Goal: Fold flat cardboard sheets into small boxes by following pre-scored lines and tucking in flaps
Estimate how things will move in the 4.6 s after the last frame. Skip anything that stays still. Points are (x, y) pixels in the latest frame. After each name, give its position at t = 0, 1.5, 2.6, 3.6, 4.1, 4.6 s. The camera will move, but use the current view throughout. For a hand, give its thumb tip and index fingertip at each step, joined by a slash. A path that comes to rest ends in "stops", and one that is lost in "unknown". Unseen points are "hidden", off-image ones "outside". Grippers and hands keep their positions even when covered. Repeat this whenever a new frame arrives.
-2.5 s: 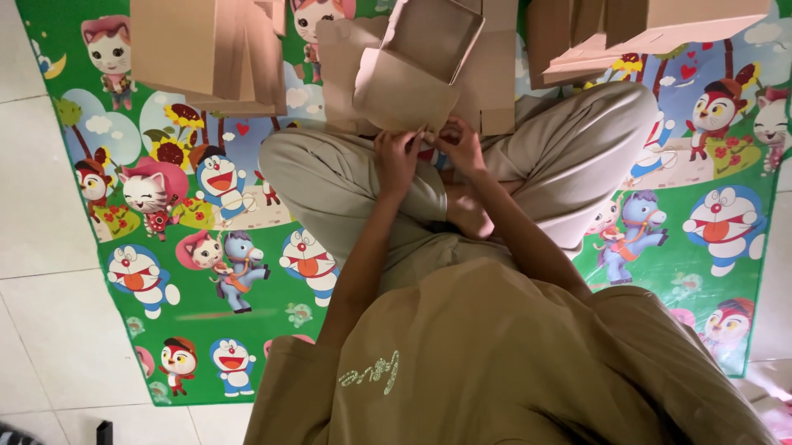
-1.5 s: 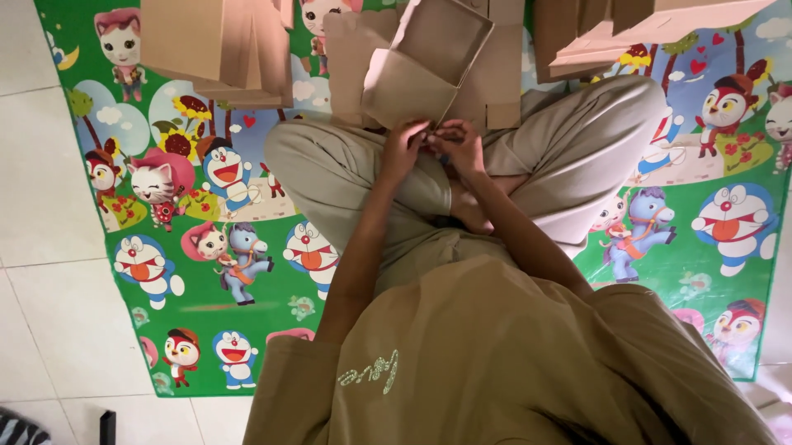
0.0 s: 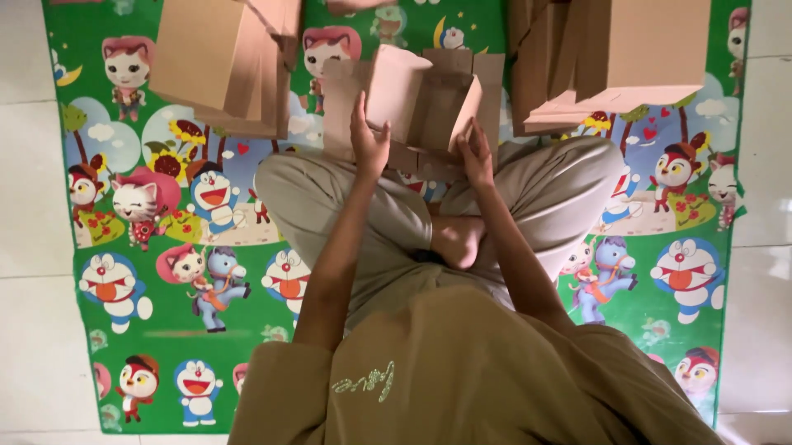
small brown cardboard box: (423, 101) (438, 115) (581, 123) outside stops
pre-scored cardboard box blank: (408, 114) (408, 114) (408, 114) (439, 117) (438, 103) (423, 101)
left hand: (392, 117)/(363, 88) (442, 171)/(456, 142) (392, 159)/(393, 136) (377, 137)/(354, 116) (363, 127)/(357, 119) (373, 129)/(353, 115)
right hand: (457, 130)/(472, 112) (460, 104)/(474, 90) (619, 201)/(667, 130) (519, 175)/(524, 174) (496, 132)/(531, 122) (511, 121)/(511, 125)

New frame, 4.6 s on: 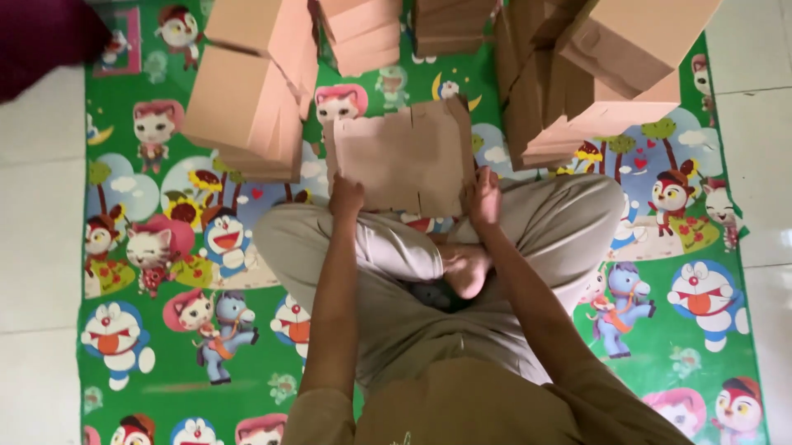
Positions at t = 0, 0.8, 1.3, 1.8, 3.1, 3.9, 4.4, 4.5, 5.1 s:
pre-scored cardboard box blank: (401, 158) (395, 134) (401, 155) (399, 159) (399, 155) (411, 149) (416, 148) (414, 153) (402, 155)
left hand: (358, 185)/(339, 174) (325, 182)/(313, 165) (376, 197)/(352, 167) (365, 185)/(348, 161) (360, 156)/(347, 152) (428, 165)/(419, 138) (420, 154)/(399, 132) (423, 159)/(398, 125) (359, 171)/(344, 166)
right hand: (478, 170)/(479, 174) (475, 156)/(481, 160) (444, 183)/(445, 169) (435, 177)/(446, 124) (433, 171)/(450, 130) (431, 173)/(444, 132) (433, 172)/(442, 129) (435, 173)/(443, 133) (443, 155)/(467, 146)

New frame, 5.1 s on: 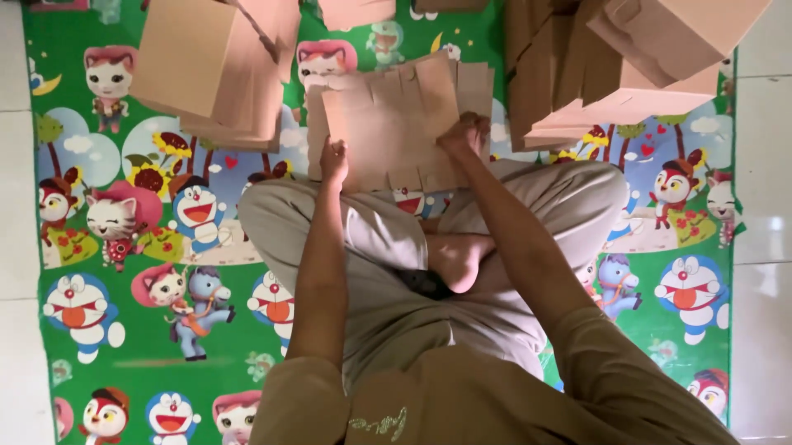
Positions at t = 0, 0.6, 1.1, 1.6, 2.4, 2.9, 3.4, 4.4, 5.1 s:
pre-scored cardboard box blank: (396, 124) (379, 129) (379, 124) (380, 127) (360, 123) (366, 119) (397, 123) (386, 112) (371, 136)
left hand: (346, 136)/(328, 129) (362, 150)/(347, 142) (357, 144)/(346, 138) (362, 149)/(360, 149) (359, 152)/(341, 130) (360, 150)/(329, 131) (328, 144)/(318, 122) (400, 161)/(403, 150) (399, 154)/(395, 128)
right hand: (441, 127)/(467, 119) (375, 149)/(387, 121) (375, 146)/(375, 121) (389, 160)/(379, 126) (356, 133)/(368, 109) (385, 185)/(387, 153) (476, 158)/(471, 135) (453, 171)/(440, 165) (439, 163)/(462, 138)

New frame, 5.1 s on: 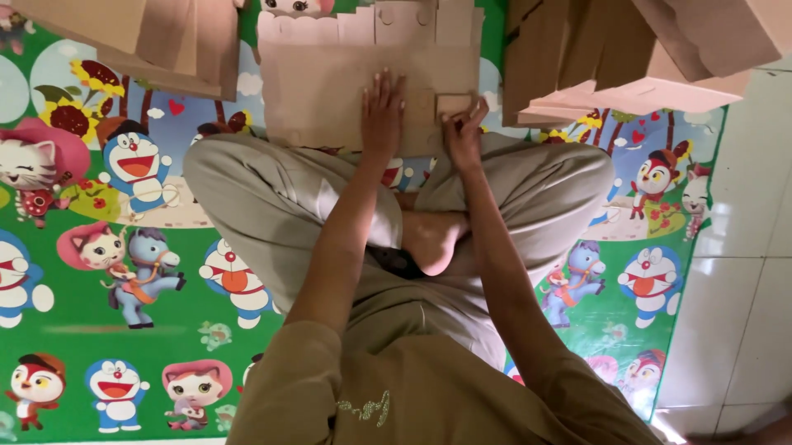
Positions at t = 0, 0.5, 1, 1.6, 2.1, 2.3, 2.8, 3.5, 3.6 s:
pre-scored cardboard box blank: (374, 82) (383, 76) (386, 71) (388, 68) (383, 69) (390, 71) (399, 57) stops
left hand: (404, 105)/(402, 74) (417, 102)/(407, 70) (364, 143)/(380, 103) (351, 94)/(376, 69) (398, 100)/(370, 70) (403, 109)/(374, 75) (288, 115)/(302, 72) (302, 95)/(297, 97) (296, 94)/(295, 98)
right hand: (448, 119)/(477, 92) (437, 110)/(472, 72) (441, 105)/(473, 71) (435, 100)/(470, 63) (419, 109)/(456, 63) (405, 117)/(448, 72) (426, 124)/(416, 112) (358, 105)/(359, 96) (356, 99)/(371, 71)

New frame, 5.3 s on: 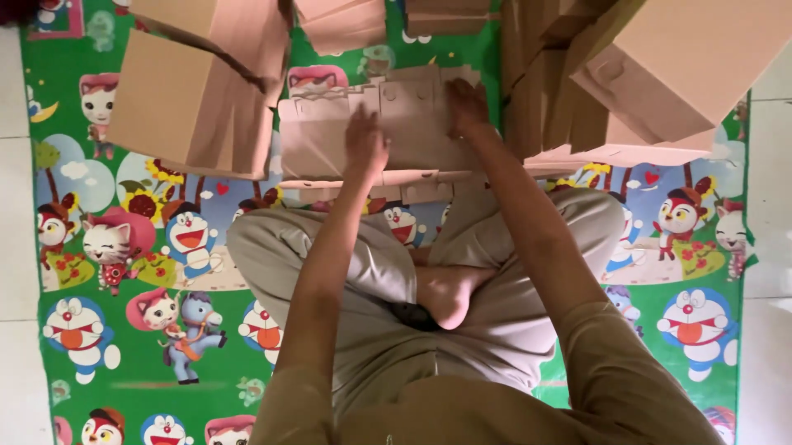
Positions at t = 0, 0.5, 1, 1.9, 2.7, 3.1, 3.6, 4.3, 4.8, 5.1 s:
pre-scored cardboard box blank: (381, 129) (389, 122) (394, 116) (401, 135) (404, 141) (405, 139) (407, 142) (405, 155) (389, 138) (371, 134)
left hand: (385, 136)/(376, 127) (421, 93)/(422, 79) (416, 142)/(420, 119) (412, 134)/(399, 100) (396, 160)/(400, 131) (365, 117)/(366, 88) (339, 134)/(333, 108) (393, 154)/(377, 122) (389, 148)/(396, 117) (431, 189)/(440, 183)
right hand: (456, 133)/(448, 82) (466, 143)/(458, 121) (458, 137)/(447, 105) (453, 147)/(427, 119) (409, 136)/(445, 112) (409, 139)/(453, 113) (408, 141)/(433, 130) (404, 148)/(452, 119) (443, 131)/(445, 123) (403, 237)/(414, 214)

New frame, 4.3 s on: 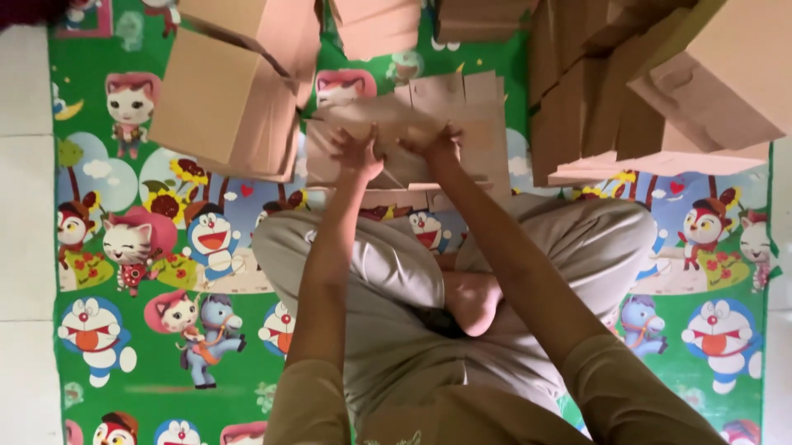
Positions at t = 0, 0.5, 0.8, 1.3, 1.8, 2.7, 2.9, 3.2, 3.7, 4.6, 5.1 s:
pre-scored cardboard box blank: (401, 148) (385, 131) (367, 126) (381, 142) (396, 148) (455, 153) (447, 164) (422, 174) (420, 228) (414, 268) (418, 257)
left hand: (390, 147)/(373, 115) (385, 141)/(393, 110) (426, 182)/(436, 176) (465, 172)/(463, 165) (471, 154)/(471, 143) (450, 175)/(442, 149) (413, 178)/(405, 154) (427, 208)/(419, 196) (453, 253)/(444, 241) (471, 293)/(449, 283) (491, 296)/(475, 271)
right hand: (401, 141)/(448, 113) (438, 124)/(441, 117) (398, 229)/(409, 206) (438, 180)/(468, 167) (427, 172)/(477, 167) (477, 208)/(485, 195) (481, 212)/(483, 203) (467, 226)/(472, 218) (474, 250)/(479, 246) (478, 316)/(491, 310) (481, 298)/(490, 293)

